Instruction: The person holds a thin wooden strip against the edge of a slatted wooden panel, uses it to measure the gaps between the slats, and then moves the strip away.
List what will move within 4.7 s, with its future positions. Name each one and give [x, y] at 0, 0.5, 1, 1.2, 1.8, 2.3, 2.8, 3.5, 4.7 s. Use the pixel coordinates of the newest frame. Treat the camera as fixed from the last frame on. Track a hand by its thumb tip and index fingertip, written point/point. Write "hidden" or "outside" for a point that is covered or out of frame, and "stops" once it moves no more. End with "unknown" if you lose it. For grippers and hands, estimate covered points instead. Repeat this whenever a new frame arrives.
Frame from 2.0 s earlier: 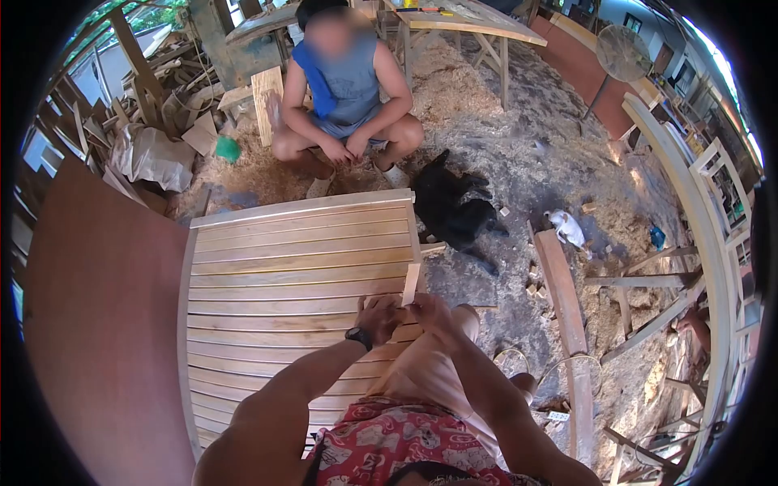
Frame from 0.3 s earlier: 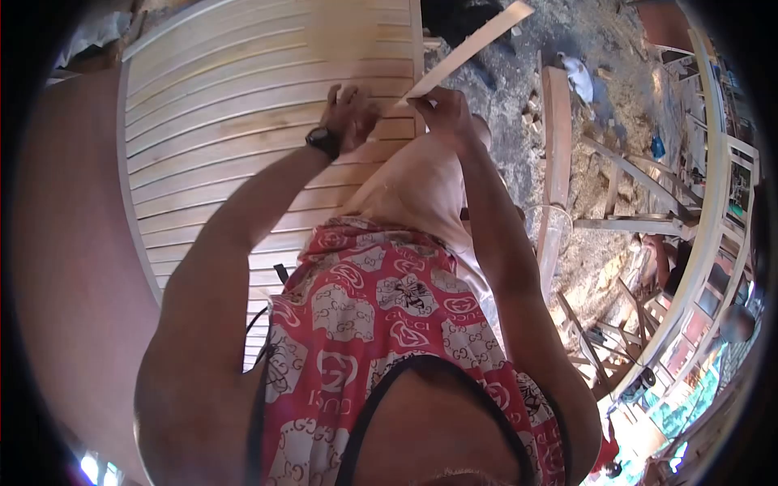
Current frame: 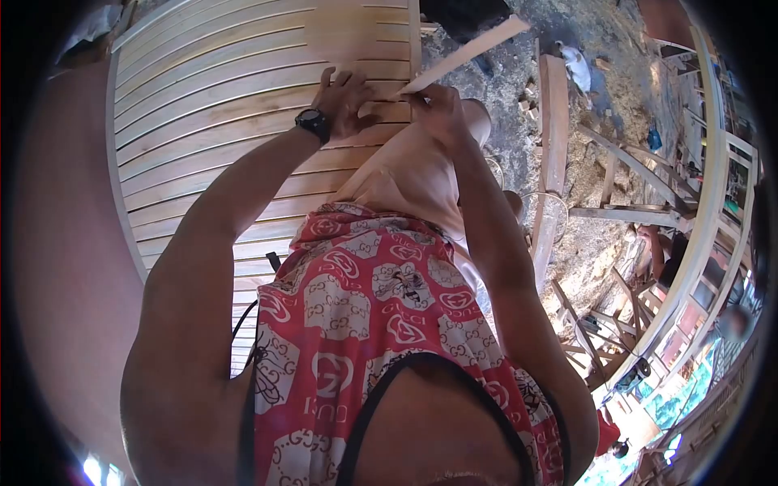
thin wooden strip: [463, 55] [442, 68] [442, 70] [443, 70] [469, 43] [458, 77] [444, 107] [445, 108] [432, 104]
left hand: [375, 118]/[374, 92] [375, 121]/[373, 91] [376, 118]/[374, 93] [373, 120]/[378, 100] [371, 123]/[378, 106] [378, 141]/[378, 111] [378, 139]/[378, 110] [374, 140]/[378, 121] [373, 163]/[374, 130]
right hand: [407, 97]/[404, 89] [402, 100]/[402, 93] [406, 101]/[404, 93] [397, 101]/[400, 93] [400, 96]/[403, 89] [396, 119]/[396, 111] [391, 122]/[392, 110] [392, 123]/[397, 115] [390, 136]/[397, 135]

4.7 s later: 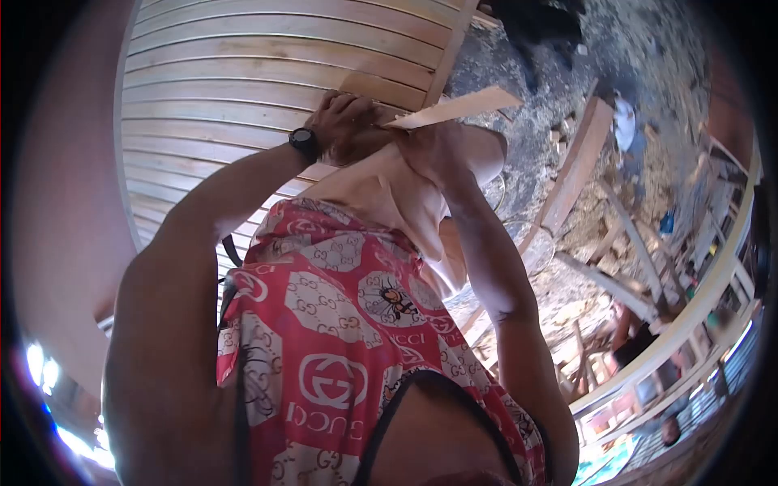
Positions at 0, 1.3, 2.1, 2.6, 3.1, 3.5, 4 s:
thin wooden strip: [452, 109] [471, 105] [463, 106] [508, 114] [446, 145] [448, 144] [457, 133]
left hand: [369, 146]/[381, 114] [372, 145]/[383, 124] [371, 144]/[372, 134] [369, 148]/[371, 137] [365, 168]/[370, 141] [369, 168]/[371, 141] [366, 166]/[371, 147]
right hand: [394, 128]/[403, 128] [404, 145]/[408, 129] [402, 134]/[405, 127] [404, 142]/[405, 134] [389, 162]/[390, 155] [390, 163]/[391, 152] [393, 164]/[390, 147]

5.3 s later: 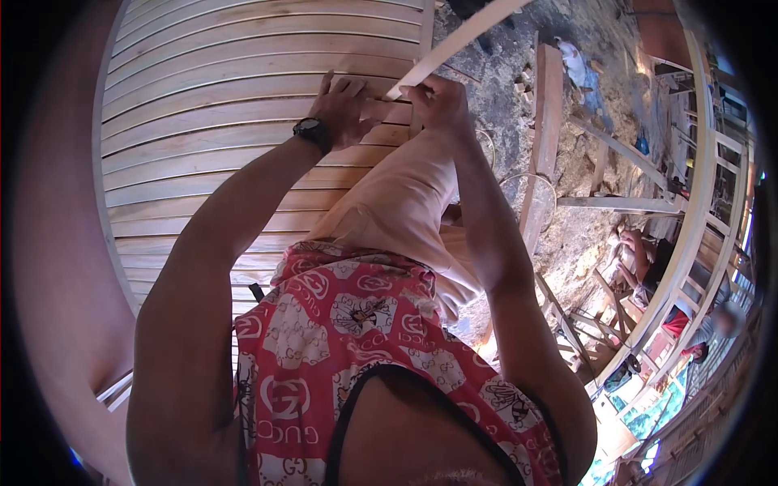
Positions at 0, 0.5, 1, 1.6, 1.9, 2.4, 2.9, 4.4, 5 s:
thin wooden strip: [458, 39] [447, 62] [447, 65] [461, 61] [488, 52] [453, 109] [452, 103] [484, 83] [450, 134]
left hand: [371, 116]/[372, 94] [371, 113]/[384, 104] [372, 114]/[386, 102] [378, 120]/[378, 103] [376, 136]/[375, 104] [371, 139]/[377, 104] [374, 138]/[377, 106] [371, 156]/[367, 138] [374, 161]/[370, 134]
right hand: [405, 85]/[406, 70] [400, 96]/[400, 89] [399, 99]/[399, 91] [406, 95]/[405, 90] [414, 98]/[415, 91] [401, 123]/[402, 116] [402, 127]/[407, 117] [412, 120]/[410, 115] [399, 147]/[399, 139]

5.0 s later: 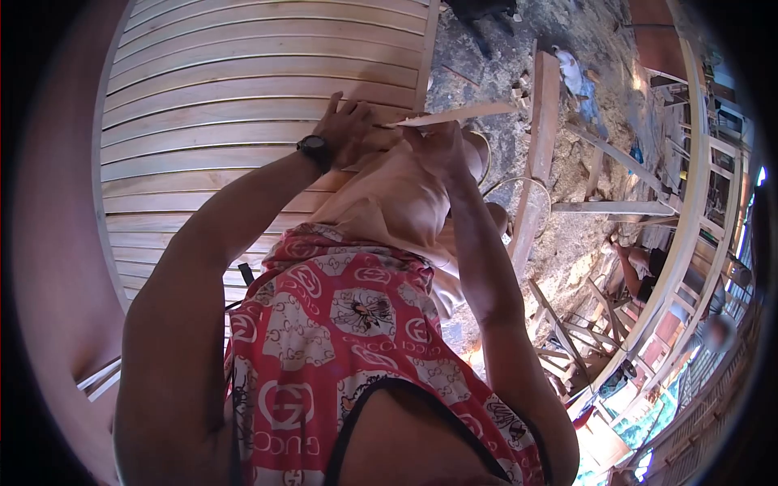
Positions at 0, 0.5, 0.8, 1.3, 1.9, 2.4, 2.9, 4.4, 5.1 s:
thin wooden strip: [452, 115] [452, 122] [444, 135] [452, 165] [360, 177] [394, 92] [422, 86] [452, 103] [434, 91]
left hand: [374, 145]/[371, 118] [377, 151]/[371, 121] [368, 146]/[372, 120] [372, 164]/[374, 126] [364, 158]/[375, 123] [368, 166]/[376, 125] [375, 162]/[378, 127] [376, 163]/[377, 125] [364, 177]/[359, 146]
right hand: [402, 126]/[401, 119] [409, 133]/[413, 121] [402, 131]/[405, 129] [400, 129]/[401, 127] [400, 133]/[398, 123] [388, 125]/[388, 119] [394, 126]/[400, 122] [398, 156]/[396, 142] [394, 168]/[396, 149]

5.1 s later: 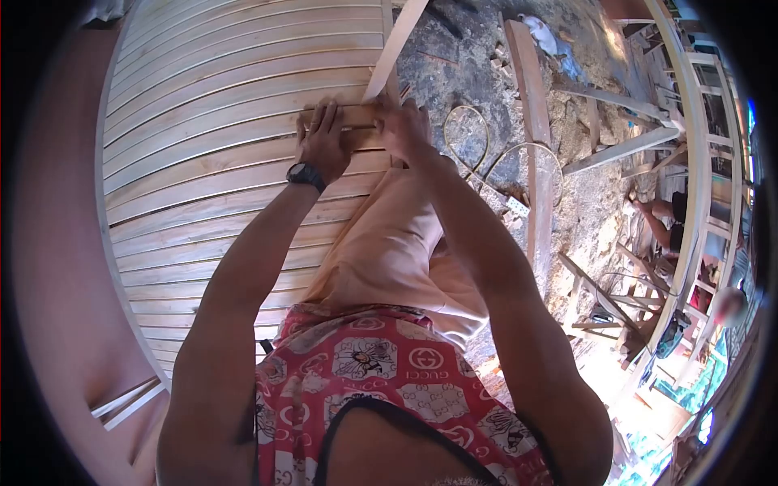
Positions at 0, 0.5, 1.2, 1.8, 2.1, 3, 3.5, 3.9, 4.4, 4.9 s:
thin wooden strip: [397, 40] [393, 37] [410, 60] [413, 65] [414, 63] [417, 62] [400, 63] [414, 85] [413, 101] [415, 99]
right hand: [380, 122]/[377, 104] [372, 82]/[378, 75] [374, 109]/[377, 102] [387, 128]/[384, 112] [367, 156]/[377, 120] [371, 137]/[374, 110] [387, 100]/[390, 99] [379, 137]/[379, 132] [385, 142]/[381, 134] [389, 146]/[387, 130]

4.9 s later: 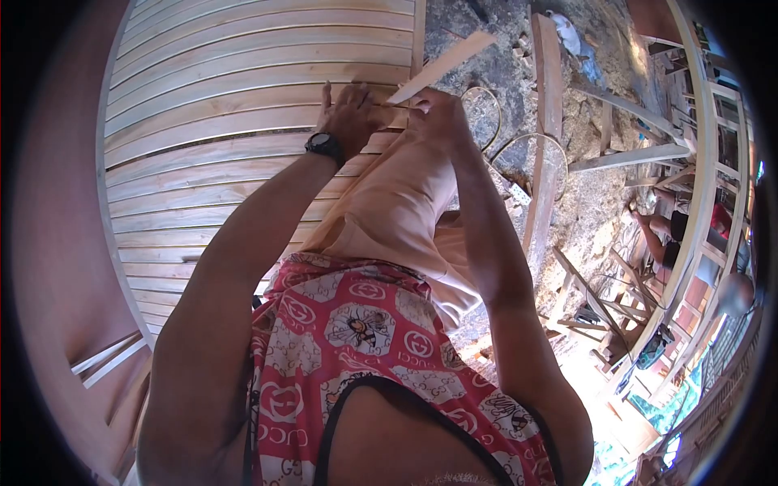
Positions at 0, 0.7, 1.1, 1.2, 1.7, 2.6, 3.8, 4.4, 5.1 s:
thin wooden strip: [442, 66] [439, 66] [464, 39] [462, 45] [451, 89] [447, 106] [454, 109] [449, 126] [448, 137]
left hand: [378, 123]/[374, 97] [372, 125]/[378, 112] [375, 139]/[374, 121] [379, 143]/[375, 118] [373, 148]/[376, 119] [378, 147]/[387, 128] [375, 172]/[376, 139] [376, 168]/[377, 134] [376, 172]/[377, 143]
right hand: [410, 107]/[409, 91] [401, 104]/[399, 97] [408, 94]/[408, 89] [410, 98]/[411, 92] [401, 125]/[403, 119] [415, 127]/[413, 123] [413, 146]/[409, 138] [409, 152]/[406, 143] [411, 152]/[411, 136]

